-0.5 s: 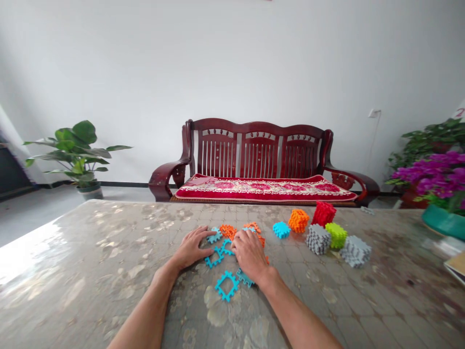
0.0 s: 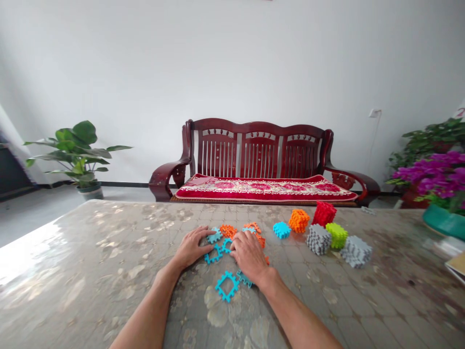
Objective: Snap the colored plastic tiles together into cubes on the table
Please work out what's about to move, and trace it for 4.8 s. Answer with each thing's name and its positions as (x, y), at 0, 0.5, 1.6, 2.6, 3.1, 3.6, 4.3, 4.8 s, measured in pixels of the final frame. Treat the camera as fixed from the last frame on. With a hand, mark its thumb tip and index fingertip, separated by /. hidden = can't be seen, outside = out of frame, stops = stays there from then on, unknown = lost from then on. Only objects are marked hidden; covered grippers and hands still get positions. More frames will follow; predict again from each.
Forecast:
blue square frame tile: (227, 246) (243, 235) (243, 235) (281, 226) stops
left hand: (211, 247)/(214, 233) (211, 245)/(214, 233) (211, 244)/(214, 233) (211, 243)/(213, 233) (211, 243)/(213, 233) (211, 243)/(213, 233) (210, 240)/(212, 232) (203, 239)/(209, 233)
right hand: (230, 254)/(231, 250) (248, 239)/(246, 239) (241, 243)/(245, 233) (283, 229)/(292, 219) (284, 229)/(292, 219) (262, 240)/(261, 246) (242, 260)/(235, 253) (228, 260)/(217, 255)

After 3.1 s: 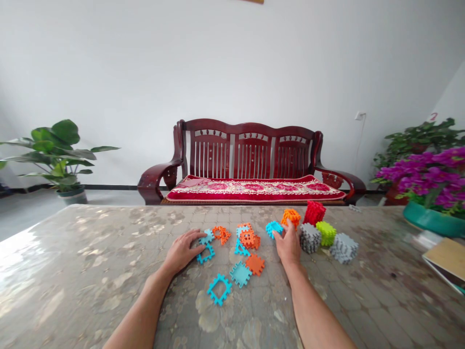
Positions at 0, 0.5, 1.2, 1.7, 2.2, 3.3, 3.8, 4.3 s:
blue square frame tile: (206, 253) (206, 253) (206, 253) (212, 253) (216, 250) (230, 236) (275, 226) (274, 227)
right hand: (276, 229)/(284, 219) (255, 241)/(253, 247) (235, 262)/(227, 255) (221, 262)/(210, 258) (220, 258)/(221, 252) (233, 241)/(237, 222) (277, 229)/(284, 216) (275, 232)/(284, 222)

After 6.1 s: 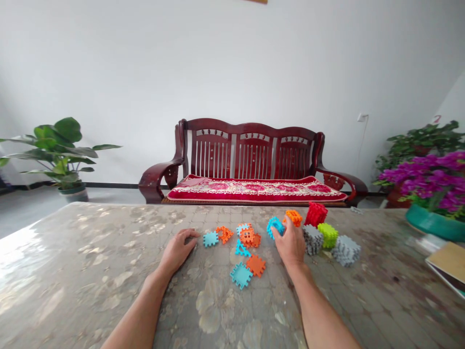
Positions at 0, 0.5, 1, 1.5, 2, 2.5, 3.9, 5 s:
blue triangle tile: (242, 249) (242, 249) (242, 249) (241, 248) (238, 250) (236, 250) (249, 232) (253, 238)
right hand: (275, 228)/(285, 217) (276, 228)/(285, 220) (261, 236)/(260, 231) (248, 253)/(241, 250) (245, 246)/(240, 247) (242, 253)/(238, 252) (256, 239)/(253, 237) (277, 231)/(282, 226)

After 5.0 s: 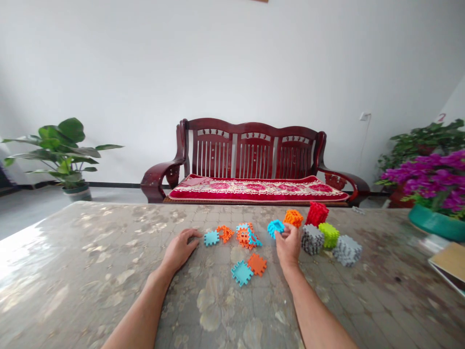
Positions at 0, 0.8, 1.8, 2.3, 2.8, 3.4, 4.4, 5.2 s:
blue triangle tile: (254, 238) (254, 238) (244, 241) (231, 256) stops
orange window tile: (244, 236) (244, 236) (244, 236) (238, 237) (242, 231) (257, 235) (278, 248) (278, 244)
right hand: (277, 231)/(283, 226) (278, 231)/(280, 226) (247, 248)/(245, 241) (246, 243)/(238, 230) (249, 233)/(245, 233) (263, 233)/(260, 228) (283, 241)/(290, 231) (272, 234)/(284, 223)

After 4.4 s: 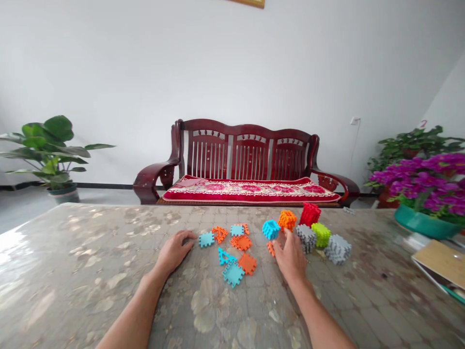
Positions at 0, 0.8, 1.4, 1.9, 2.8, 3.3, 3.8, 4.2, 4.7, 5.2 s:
orange perforated square tile: (241, 242) (241, 242) (241, 242) (241, 242) (239, 242) (243, 242) (239, 239) (249, 229) (253, 238) (250, 238)
right hand: (277, 241)/(283, 232) (267, 235)/(279, 223) (270, 241)/(279, 228) (275, 242)/(279, 229) (241, 246)/(237, 233) (249, 243)/(248, 231) (238, 242)/(236, 243) (258, 226)/(252, 229) (252, 241)/(254, 232) (251, 241)/(253, 231)

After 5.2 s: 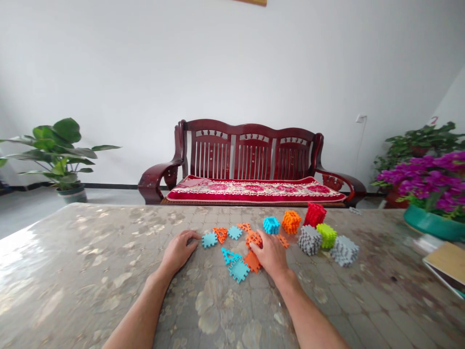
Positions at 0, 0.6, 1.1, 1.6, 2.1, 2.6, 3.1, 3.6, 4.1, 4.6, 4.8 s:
orange perforated square tile: (254, 238) (280, 239) (280, 241) (276, 241) (279, 243) stops
orange triangle tile: (220, 235) (220, 235) (220, 235) (220, 235) (220, 235) (221, 236) (237, 243) (238, 240) (245, 233) (249, 238) (251, 240)
right hand: (255, 242)/(257, 231) (279, 239)/(286, 232) (279, 244)/(285, 234) (271, 240)/(275, 230) (225, 239)/(224, 224) (222, 241)/(221, 228) (242, 241)/(240, 229) (239, 248)/(232, 239) (247, 230)/(243, 225) (250, 240)/(248, 230) (251, 246)/(247, 232)

